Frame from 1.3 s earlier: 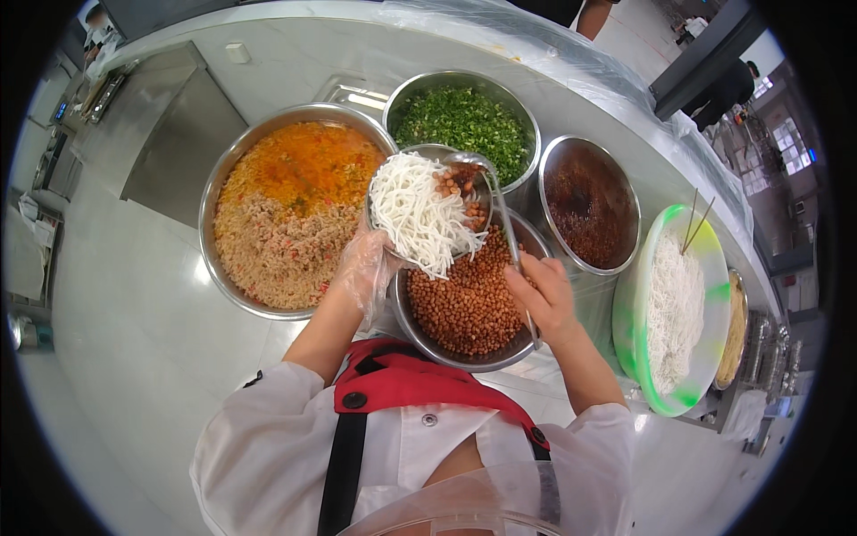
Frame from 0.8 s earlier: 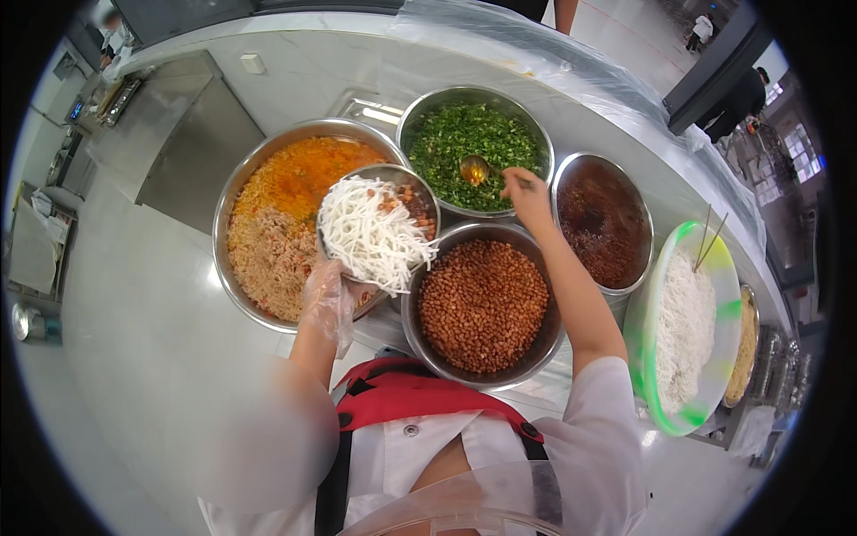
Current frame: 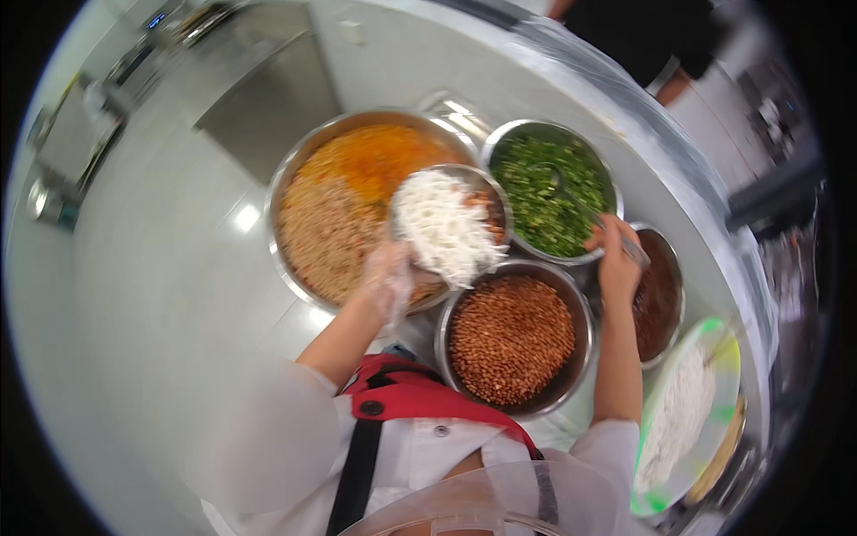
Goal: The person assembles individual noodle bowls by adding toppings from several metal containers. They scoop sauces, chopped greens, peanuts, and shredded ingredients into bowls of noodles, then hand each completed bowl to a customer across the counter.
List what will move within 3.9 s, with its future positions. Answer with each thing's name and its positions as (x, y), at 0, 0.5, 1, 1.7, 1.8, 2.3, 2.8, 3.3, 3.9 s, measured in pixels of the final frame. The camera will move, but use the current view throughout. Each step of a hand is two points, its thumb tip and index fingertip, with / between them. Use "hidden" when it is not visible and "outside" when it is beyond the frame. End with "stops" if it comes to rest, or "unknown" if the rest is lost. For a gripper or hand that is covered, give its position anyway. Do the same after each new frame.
metal bowl of white noodles: (450, 224) (349, 235) (254, 253) (334, 214) (360, 206) (540, 98) (551, 35) outside outside
metal ladle: (583, 208) (448, 157) (396, 202) (414, 183) (446, 195) (625, 284) (573, 357) (548, 360) (513, 364)
left hand: (415, 252)/(412, 212) (348, 271)/(337, 228) (261, 297)/(250, 266) (347, 248)/(343, 208) (369, 237)/(367, 198) (483, 110)/(496, 99) (508, 36)/(510, 27) (564, 127)/(564, 124) (396, 231)/(404, 235)
right hand: (610, 223)/(600, 217) (490, 183)/(480, 176) (406, 204)/(401, 204) (447, 236)/(427, 215) (474, 256)/(452, 232) (653, 312)/(645, 305) (592, 383)/(586, 378) (555, 387)/(554, 382) (510, 389)/(515, 382)

